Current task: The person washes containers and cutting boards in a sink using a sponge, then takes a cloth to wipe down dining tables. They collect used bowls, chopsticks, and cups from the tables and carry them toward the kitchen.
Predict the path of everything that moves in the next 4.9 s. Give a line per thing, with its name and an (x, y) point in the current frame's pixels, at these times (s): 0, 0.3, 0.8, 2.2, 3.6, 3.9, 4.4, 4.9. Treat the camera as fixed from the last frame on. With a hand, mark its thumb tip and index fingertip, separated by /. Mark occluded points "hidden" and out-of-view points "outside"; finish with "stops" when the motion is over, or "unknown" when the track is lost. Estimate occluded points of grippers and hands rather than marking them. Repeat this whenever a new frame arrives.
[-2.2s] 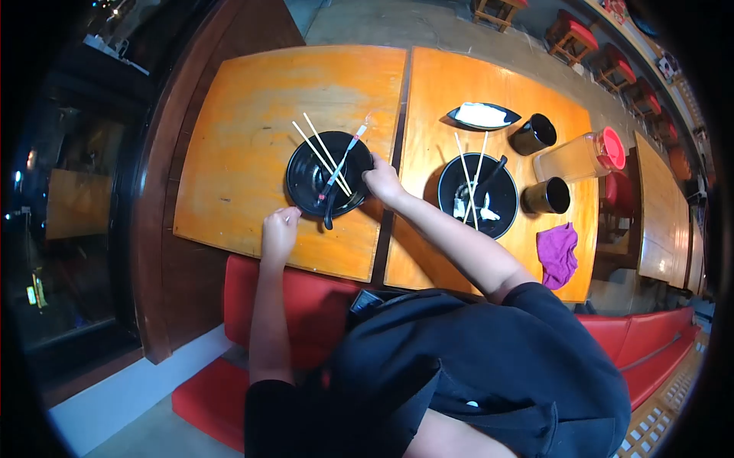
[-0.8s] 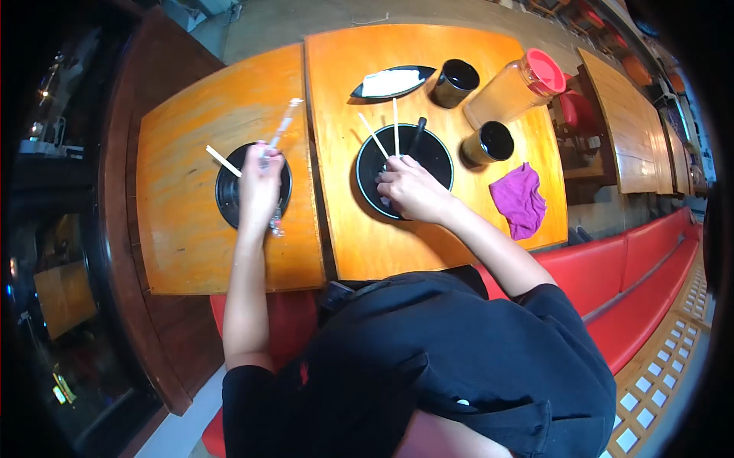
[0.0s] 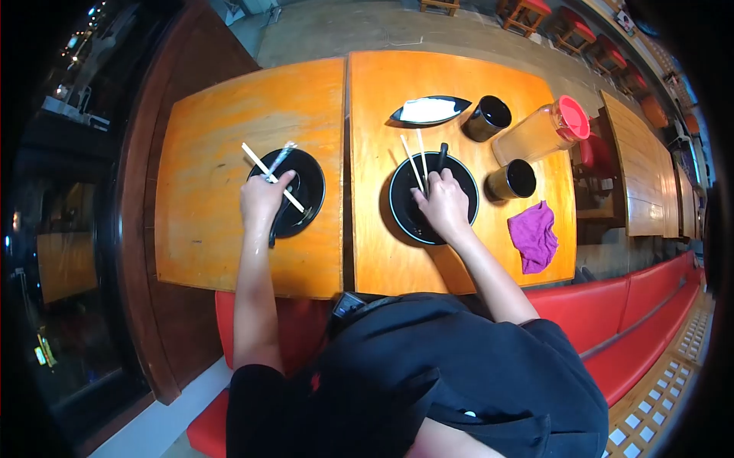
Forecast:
black bowl: (434, 198) (434, 198) (434, 198) (286, 191) (456, 233) (500, 231) (509, 240) (509, 240)
wooden chopsticks with wrappers: (272, 177) (254, 169) (283, 197) (260, 185) (408, 214) (453, 222) (495, 90) (507, 84)
pair of wooden chopsticks: (415, 161) (409, 123) (291, 143) hidden hidden hidden hidden hidden
clear plastic chopstick wrapper: (279, 160) (253, 153) (275, 149) hidden hidden hidden hidden hidden
black boat-shaped dish with napkin: (430, 111) (430, 111) (430, 111) (430, 111) (571, 171) (557, 156) (562, 163) (562, 163)
left hand: (288, 176)/(273, 190) (259, 163)/(266, 170) (280, 169)/(290, 176) (274, 215)/(263, 211) (409, 229)/(409, 233) (453, 232)/(450, 239) (489, 114)/(468, 121) (482, 112)/(471, 119)
right hand: (420, 189)/(434, 183) (415, 161)/(420, 167) (361, 200)/(365, 192) (314, 182)/(321, 163) (565, 191)/(576, 173) (553, 173)/(565, 155) (550, 197)/(563, 162) (522, 191)/(543, 161)

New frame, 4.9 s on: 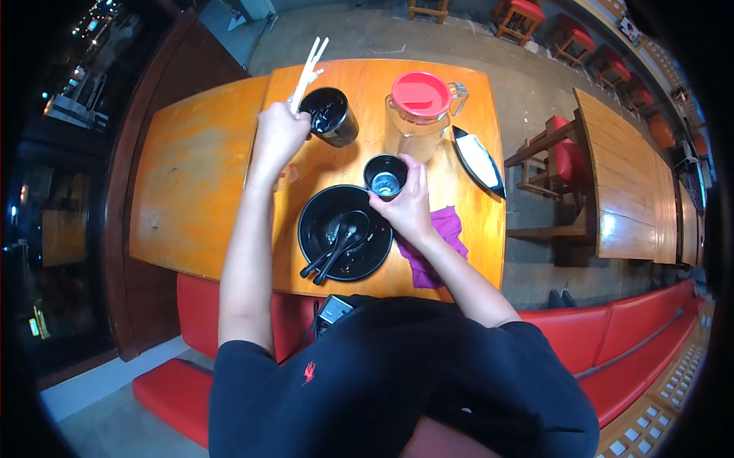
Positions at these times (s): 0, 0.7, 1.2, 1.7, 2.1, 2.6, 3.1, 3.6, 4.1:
wooden chopsticks with wrappers: (304, 82) (361, 139) (337, 223) (312, 209) (284, 190) (272, 164) (217, 177) (193, 165) (324, 215)
black cup: (329, 116) (378, 193) (379, 221) (349, 221) (349, 204) (328, 203) (306, 204) (263, 213) (308, 239)
black cup: (385, 177) (383, 229) (371, 230) (360, 231) (353, 232) (365, 225) (380, 218) (397, 210) (394, 226)
left hand: (305, 116)/(302, 123) (337, 186)/(331, 191) (335, 255)/(322, 237) (312, 242)/(301, 237) (305, 225)/(292, 201) (350, 236)/(320, 178) (346, 234)/(304, 172) (298, 243)/(257, 176) (311, 253)/(304, 211)
right hand: (376, 192)/(402, 156) (361, 232)/(398, 159) (360, 256)/(386, 192) (341, 255)/(361, 202) (340, 246)/(362, 190) (335, 257)/(344, 169) (316, 242)/(349, 175) (371, 235)/(413, 175) (387, 247)/(395, 195)

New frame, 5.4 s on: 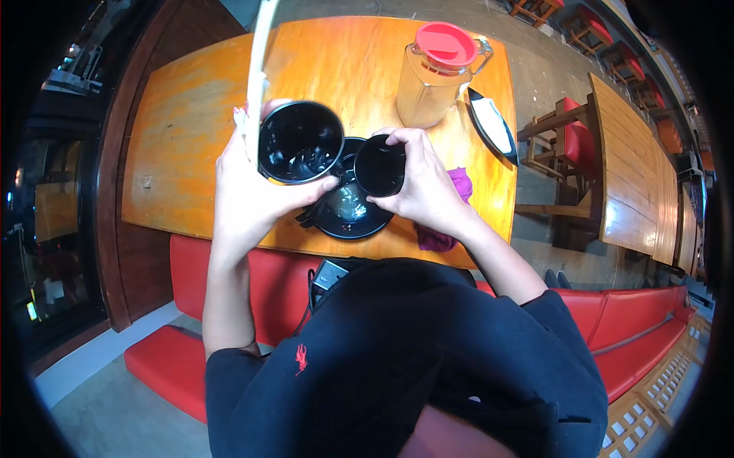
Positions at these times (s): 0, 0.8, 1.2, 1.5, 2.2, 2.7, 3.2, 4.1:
wooden chopsticks with wrappers: (257, 80) (313, 93) (291, 117) (358, 166) (372, 158) (363, 177) stops
black cup: (299, 142) (455, 128) (431, 141) stops
black cup: (382, 166) (422, 145) hidden hidden hidden hidden hidden (420, 156)
purple cloth: (445, 212) (445, 212) (445, 212) (445, 212) (445, 212) (446, 207) (451, 220) (147, 223)
left hand: (332, 180)/(296, 110) (330, 137)/(326, 150) (326, 145)/(326, 164) (364, 173)/(359, 182) (371, 194)/(362, 157) (337, 185)/(353, 155) (334, 188)/(355, 155) (222, 202)/(221, 201)
right hand: (377, 193)/(390, 137) (406, 159)/(446, 123) (400, 165)/(446, 129) (399, 170)/(443, 130) (420, 198)/(463, 152) (431, 209)/(443, 180) (450, 207)/(455, 203) (218, 214)/(213, 170)

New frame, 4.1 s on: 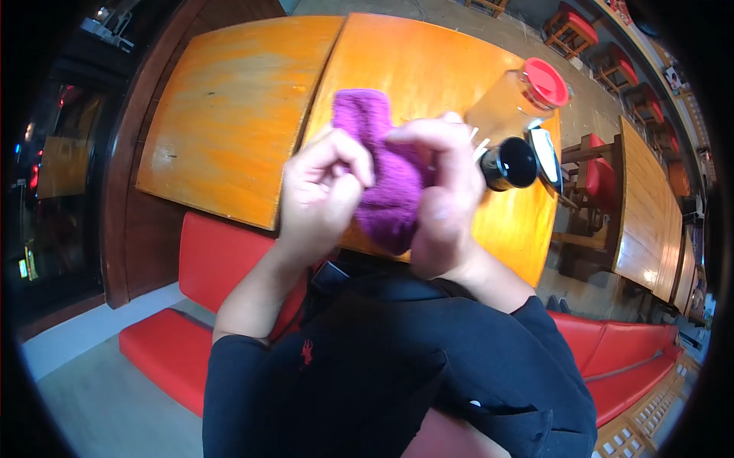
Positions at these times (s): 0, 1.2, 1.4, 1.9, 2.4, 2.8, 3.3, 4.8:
purple cloth: (378, 169) (216, 66) (201, 82) (171, 150) (231, 184) (173, 195) (237, 227) (349, 141)
left hand: (355, 177)/(364, 176) (227, 55)/(222, 47) (217, 73)/(212, 60) (180, 141)/(176, 129) (249, 192)/(248, 167) (173, 204)/(174, 195) (225, 198)/(225, 192) (364, 152)/(370, 123)
right hand: (393, 189)/(398, 135) (272, 188)/(266, 171) (274, 190)/(268, 173) (278, 200)/(265, 175) (276, 201)/(267, 178) (319, 235)/(326, 236) (395, 245)/(391, 246) (461, 241)/(453, 238)

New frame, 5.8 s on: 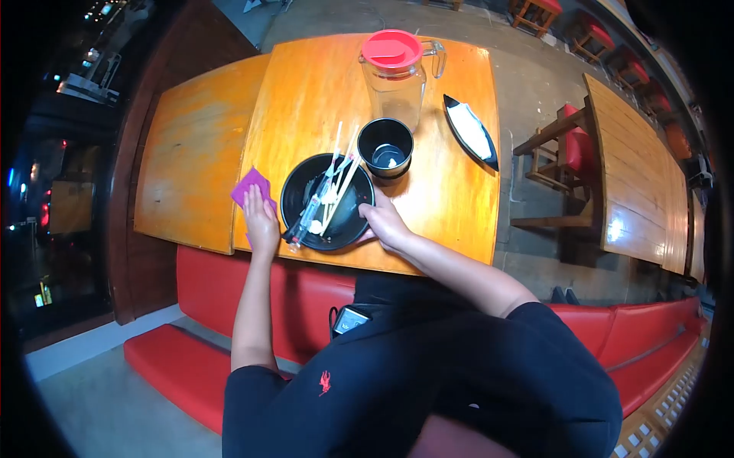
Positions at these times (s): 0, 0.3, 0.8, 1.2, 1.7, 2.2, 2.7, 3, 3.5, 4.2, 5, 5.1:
black bowl: (328, 203) (342, 231) (330, 228) (333, 245) (465, 303) (576, 235) (594, 183) (593, 154) (620, 116) (613, 39) (631, 36) (637, 40)
wooden chopsticks with wrappers: (327, 192) (341, 216) (333, 210) (327, 221) (461, 276) (585, 212) (602, 179) (601, 151) (623, 114) (620, 45) (637, 41) (642, 45)
black cup: (385, 147) (385, 147) (385, 147) (385, 147) (385, 147) (385, 147) (388, 140) (393, 154) (620, 60) hidden hidden hidden
black cup: (396, 166) (396, 166) (396, 166) (396, 166) (396, 166) (396, 166) (400, 158) (407, 156) (599, 79) outside hidden hidden
purple cloth: (252, 190) (290, 178) (349, 91) (246, 173) (428, 219) (429, 157) (433, 172) (433, 172) hidden hidden hidden hidden
left hand: (266, 199)/(256, 183) (304, 187)/(307, 166) (355, 100)/(364, 85) (260, 181)/(256, 164) (423, 263)/(415, 244) (457, 156)/(442, 144) (423, 142)/(372, 143) (426, 139)/(382, 142) (618, 82)/(601, 41) unknown
right hand: (360, 210)/(357, 184) (378, 236)/(371, 208) (366, 239)/(360, 208) (376, 244)/(358, 215) (512, 283)/(485, 268) (603, 246)/(592, 219) (612, 209)/(605, 185) (611, 178)/(604, 161) (636, 134)/(628, 123) (622, 49)/(621, 49) (636, 43)/(636, 45) (641, 44)/(641, 48)

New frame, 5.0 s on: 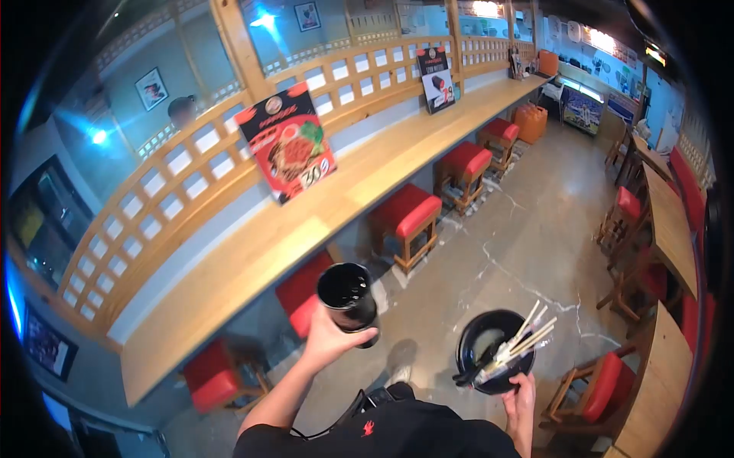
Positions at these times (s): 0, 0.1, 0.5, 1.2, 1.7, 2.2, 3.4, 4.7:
black bowl: (495, 352) (509, 313) (556, 216) (566, 130) (589, 118) (593, 106) (612, 101) (649, 122)
wooden chopsticks with wrappers: (514, 346) (526, 308) (567, 215) (572, 130) (593, 119) (598, 106) (614, 102) (651, 123)
black cup: (346, 294) (395, 226) (525, 134) (534, 86) (572, 86) (571, 78) (601, 81) (648, 108)
black cup: (362, 332) (408, 282) (504, 159) (541, 100) (578, 97) (574, 88) (602, 87) (648, 112)
left hand: (379, 334)/(349, 291) (416, 265)/(391, 226) (534, 151)/(526, 133) (544, 97)/(538, 91) (577, 94)/(575, 88) (576, 85)/(571, 81) (603, 85)/(602, 84) (648, 110)/(649, 110)
right hand: (516, 382)/(516, 361) (527, 341)/(528, 323) (569, 229)/(570, 224) (574, 134)/(574, 134) (593, 120)/(594, 121) (598, 108)/(598, 109) (614, 102)/(615, 103) (650, 122)/(651, 124)

